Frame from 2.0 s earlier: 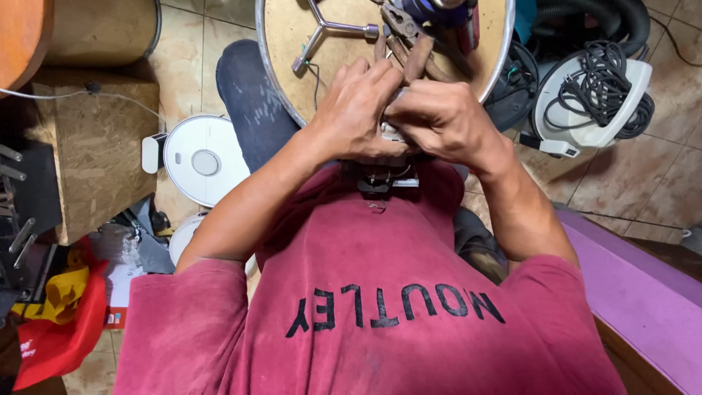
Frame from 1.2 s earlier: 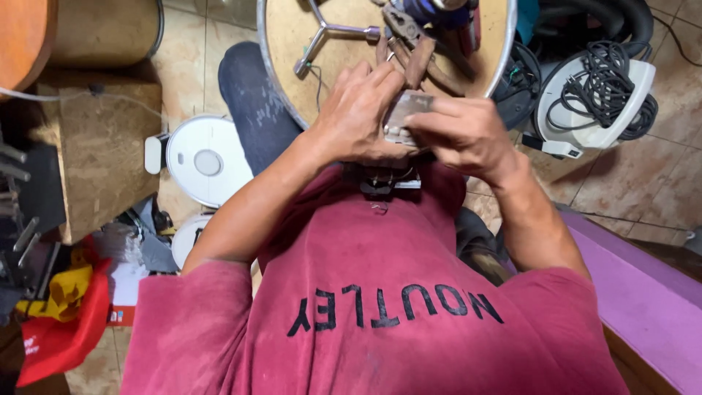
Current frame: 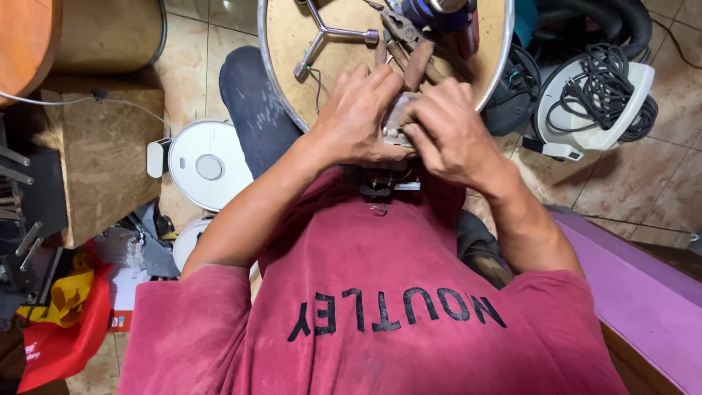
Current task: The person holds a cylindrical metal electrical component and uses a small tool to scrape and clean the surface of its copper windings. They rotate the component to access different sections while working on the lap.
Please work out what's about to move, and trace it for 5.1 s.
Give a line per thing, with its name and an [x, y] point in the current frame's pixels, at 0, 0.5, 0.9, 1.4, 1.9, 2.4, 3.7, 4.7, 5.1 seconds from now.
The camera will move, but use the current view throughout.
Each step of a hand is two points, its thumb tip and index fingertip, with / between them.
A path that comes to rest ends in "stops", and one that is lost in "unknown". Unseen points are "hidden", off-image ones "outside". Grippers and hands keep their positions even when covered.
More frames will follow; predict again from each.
small thin metal scraping tool: [403, 124] [406, 127] [407, 132] [404, 123] [401, 133] [418, 131] [415, 124] [444, 127] [433, 126]
left hand: [416, 152]/[398, 86] [411, 145]/[401, 90] [412, 147]/[399, 92] [403, 147]/[405, 86] [380, 110]/[398, 88] [410, 152]/[399, 87] [413, 149]/[400, 84] [411, 151]/[399, 83] [408, 145]/[400, 81]
right hand: [406, 125]/[405, 123] [409, 126]/[410, 121] [409, 133]/[411, 126] [406, 126]/[410, 124] [407, 136]/[415, 134] [421, 135]/[420, 130] [418, 128]/[413, 128] [441, 125]/[441, 121] [438, 131]/[438, 124]

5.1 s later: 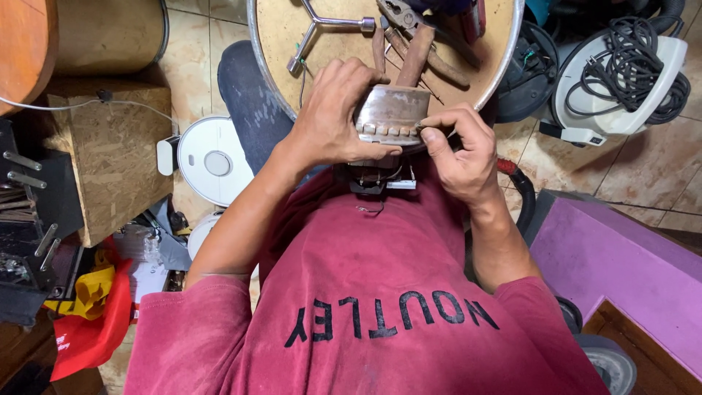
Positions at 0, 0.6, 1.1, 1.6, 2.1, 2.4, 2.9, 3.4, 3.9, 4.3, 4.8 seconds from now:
cylindrical metal motor: [387, 133] [389, 136] [387, 133] [381, 135] [375, 143] stops
small thin metal scraping tool: [421, 127] [425, 128] [407, 124] [414, 120] [405, 132] [407, 139] [401, 139] [395, 139] [389, 139] [395, 139] [391, 155]
left hand: [396, 148]/[383, 81] [396, 153]/[390, 84] [400, 149]/[391, 82] [387, 154]/[374, 77] [386, 159]/[370, 89] [391, 162]/[382, 91] [388, 165]/[382, 90] [386, 161]/[384, 92] [392, 163]/[388, 92] [391, 163]/[386, 93] [384, 159]/[384, 94]
right hand: [427, 133]/[427, 125] [431, 125]/[425, 121] [411, 123]/[410, 120] [415, 122]/[419, 116] [408, 134]/[408, 130] [409, 137]/[405, 133] [427, 133]/[409, 129] [413, 152]/[403, 139] [392, 139]/[390, 133] [404, 143]/[393, 140] [392, 155]/[389, 151]

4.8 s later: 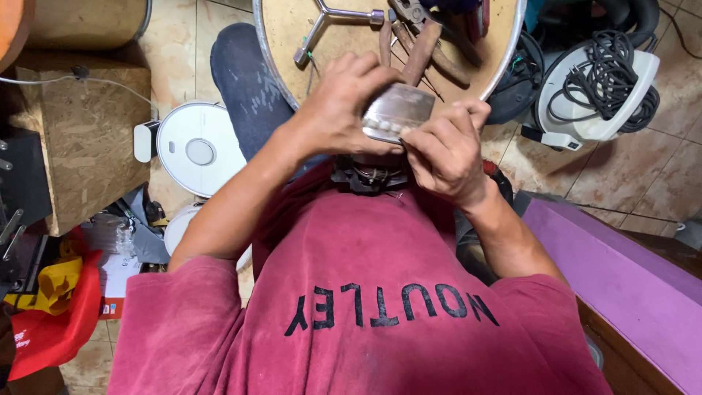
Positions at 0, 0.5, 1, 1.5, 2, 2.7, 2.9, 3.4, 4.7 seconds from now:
cylindrical metal motor: [387, 129] [391, 128] [391, 128] [400, 123] [396, 122] [395, 122] [397, 123] [396, 122] [392, 126]
small thin metal scraping tool: [404, 140] [413, 137] [412, 123] [427, 109] [421, 116] [418, 116] [422, 105] [418, 100] [417, 93]
left hand: [393, 146]/[401, 79] [399, 150]/[405, 77] [406, 151]/[404, 78] [409, 139]/[413, 66] [411, 137]/[408, 68] [404, 145]/[409, 75] [412, 139]/[411, 69] [408, 136]/[411, 71] [404, 140]/[407, 73]
right hand: [404, 141]/[403, 136] [422, 139]/[413, 132] [419, 128]/[415, 122] [432, 117]/[433, 113] [425, 121]/[426, 121] [422, 117]/[422, 114] [425, 110]/[426, 110] [422, 108]/[420, 106] [420, 100]/[421, 98]

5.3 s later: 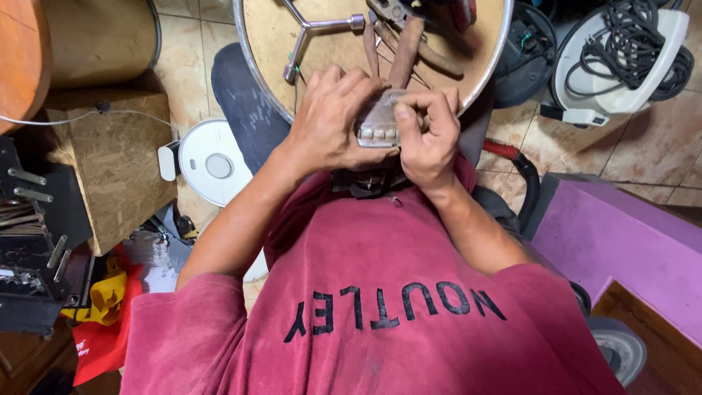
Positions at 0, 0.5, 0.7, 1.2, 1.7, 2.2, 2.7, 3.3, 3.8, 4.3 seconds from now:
small thin metal scraping tool: [395, 102] [397, 122] [396, 117] [394, 104] [402, 96] [383, 123] [385, 128] [398, 130] stops
right hand: [400, 108]/[401, 106] [400, 125]/[401, 129] [401, 125]/[400, 124] [397, 110]/[401, 108] [407, 98]/[408, 97] [383, 124]/[386, 125] [391, 127]/[384, 127] [406, 134]/[402, 132] [371, 124]/[359, 124] [399, 131]/[397, 128]

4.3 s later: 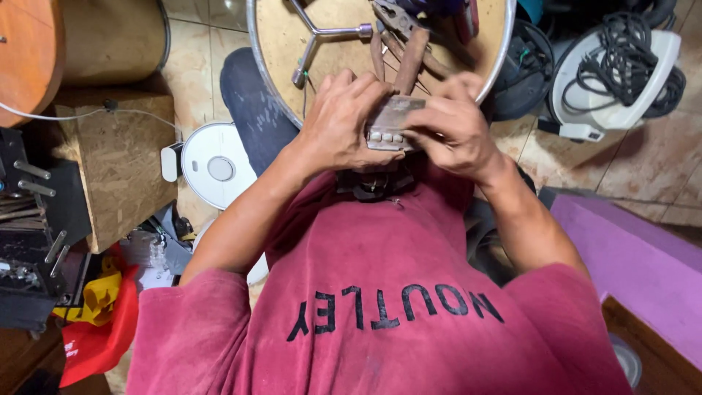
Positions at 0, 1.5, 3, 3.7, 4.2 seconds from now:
small thin metal scraping tool: [404, 132] [407, 124] hidden [450, 106] [442, 123]
right hand: [407, 133]/[405, 130] [407, 131]/[411, 133] [389, 129]/[380, 129] [453, 106]/[450, 100] [450, 121]/[444, 120]

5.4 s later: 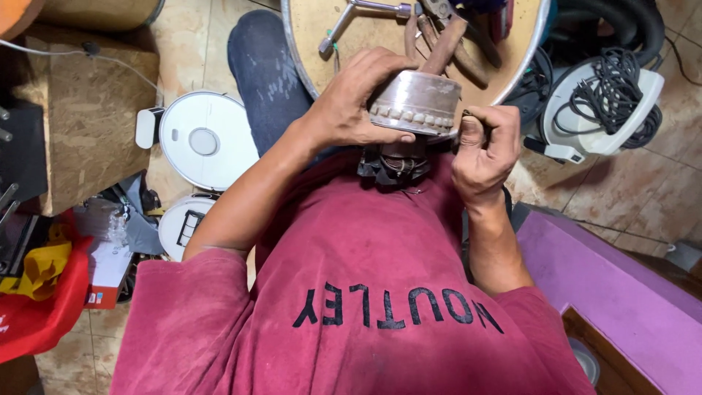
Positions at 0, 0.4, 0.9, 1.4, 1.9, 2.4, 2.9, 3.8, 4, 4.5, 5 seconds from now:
cylindrical metal motor: [408, 118] [413, 117] [427, 116] [426, 111] [427, 112] [423, 113] [420, 114] [413, 114] [419, 113] [415, 116] [411, 115]
small thin metal scraping tool: [464, 115] [438, 126] [427, 126] [422, 119] [445, 111] [429, 117] [427, 123] [429, 97] [436, 109] [429, 108] [420, 92]
left hand: [412, 138]/[415, 63] [418, 134]/[405, 68] [427, 128]/[413, 65] [423, 126]/[413, 67] [430, 128]/[414, 64] [427, 130]/[418, 69] [428, 131]/[424, 61] [428, 130]/[418, 63] [428, 128]/[419, 63] [429, 133]/[415, 69] [430, 125]/[421, 62]
right hand: [466, 116]/[471, 111] [445, 136]/[443, 121] [439, 130]/[426, 124] [427, 130]/[423, 118] [453, 122]/[447, 109] [446, 119]/[431, 112] [432, 123]/[430, 113] [435, 99]/[437, 100] [438, 112]/[442, 115] [432, 110]/[433, 110] [424, 95]/[427, 96]

